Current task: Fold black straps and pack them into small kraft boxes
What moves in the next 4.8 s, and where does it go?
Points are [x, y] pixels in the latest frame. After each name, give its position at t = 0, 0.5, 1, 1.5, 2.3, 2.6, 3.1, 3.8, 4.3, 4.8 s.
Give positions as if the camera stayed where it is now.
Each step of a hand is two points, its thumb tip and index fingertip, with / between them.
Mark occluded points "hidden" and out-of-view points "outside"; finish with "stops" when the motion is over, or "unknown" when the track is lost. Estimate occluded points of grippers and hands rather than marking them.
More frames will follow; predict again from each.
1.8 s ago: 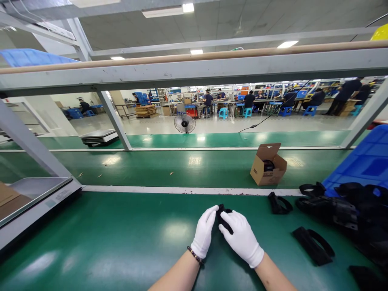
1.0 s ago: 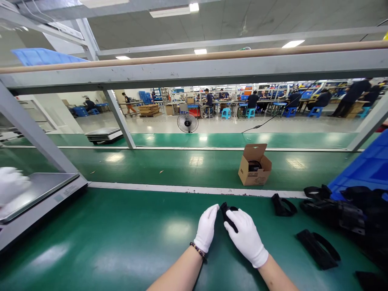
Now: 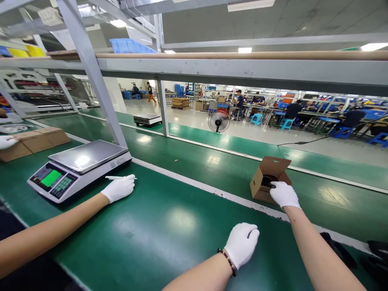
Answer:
black strap: [268, 182] [256, 214] [277, 245] [275, 246] hidden hidden hidden hidden hidden hidden
small kraft box: [269, 184] [262, 223] outside [333, 290] outside outside outside [297, 280] [294, 272] [91, 156]
left hand: [255, 230]/[258, 228] [257, 229]/[238, 203] [249, 224]/[253, 209] [265, 242]/[254, 210] [277, 267]/[263, 224] [271, 251]/[272, 243] [266, 246]/[268, 231] [266, 248]/[255, 216] [264, 250]/[258, 222] [264, 251]/[263, 229]
right hand: [270, 186]/[269, 183] [265, 226]/[263, 232] unknown

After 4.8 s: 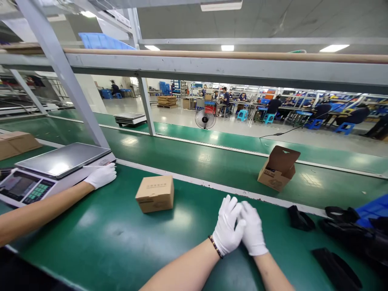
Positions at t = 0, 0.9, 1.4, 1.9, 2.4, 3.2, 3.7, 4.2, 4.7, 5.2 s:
black strap: [301, 219] hidden hidden [240, 211] [255, 226] hidden hidden hidden hidden hidden
small kraft box: [278, 171] [253, 166] [249, 179] [241, 204] [260, 219] [260, 223] [253, 224] [248, 223] [186, 200] [148, 186]
left hand: [243, 226]/[242, 209] [249, 226]/[248, 217] [244, 219]/[244, 211] [236, 211]/[225, 191] [247, 222]/[253, 217] [254, 239]/[248, 210] [246, 226]/[245, 207] [247, 227]/[243, 203] unknown
right hand: [244, 217]/[241, 204] [246, 162]/[247, 165] unknown

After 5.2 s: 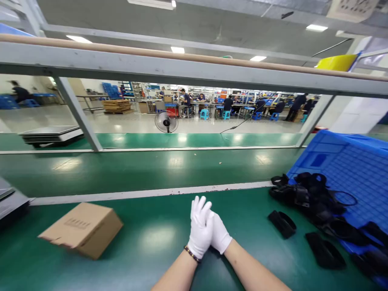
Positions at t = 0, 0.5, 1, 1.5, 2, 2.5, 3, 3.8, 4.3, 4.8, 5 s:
black strap: [283, 224] [281, 219] [230, 201] [230, 202] [223, 200] stops
left hand: [210, 215]/[212, 205] [215, 216]/[216, 211] [213, 214]/[214, 207] [217, 221]/[218, 214] [218, 223]/[220, 217] [218, 223]/[221, 216] [218, 221]/[222, 217] [219, 226]/[224, 216] stops
right hand: [201, 216]/[199, 207] [282, 221]/[280, 211] [225, 207]/[227, 204] [221, 207]/[224, 208] [220, 211]/[217, 205] stops

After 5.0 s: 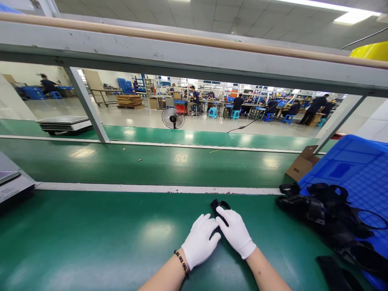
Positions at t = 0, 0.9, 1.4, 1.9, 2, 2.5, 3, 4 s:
small kraft box: [302, 166] [302, 166] [302, 166] [302, 166] [302, 166] [302, 166] [302, 166] [228, 163]
right hand: [220, 217]/[216, 210] [220, 217]/[216, 210] [220, 217]/[216, 209] [220, 217]/[216, 210] [220, 217]/[216, 210] [220, 217]/[216, 210] [226, 212]/[223, 206] [232, 166]/[232, 164]

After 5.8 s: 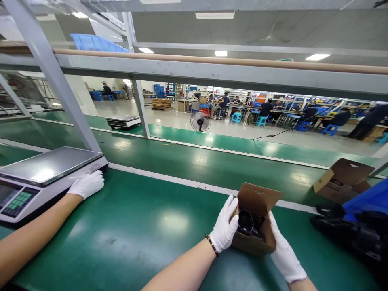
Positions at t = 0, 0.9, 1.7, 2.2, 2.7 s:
black strap: [251, 221] [241, 245] hidden hidden hidden
small kraft box: [254, 224] outside hidden hidden hidden
left hand: [236, 216]/[235, 198] [239, 229]/[218, 200] [249, 288]/[250, 254] [234, 255]/[246, 247] [236, 256]/[224, 216]
right hand: [270, 217]/[265, 204] [251, 241]/[261, 218] [252, 276]/[247, 243] [259, 275]/[250, 264] [249, 276]/[242, 270]

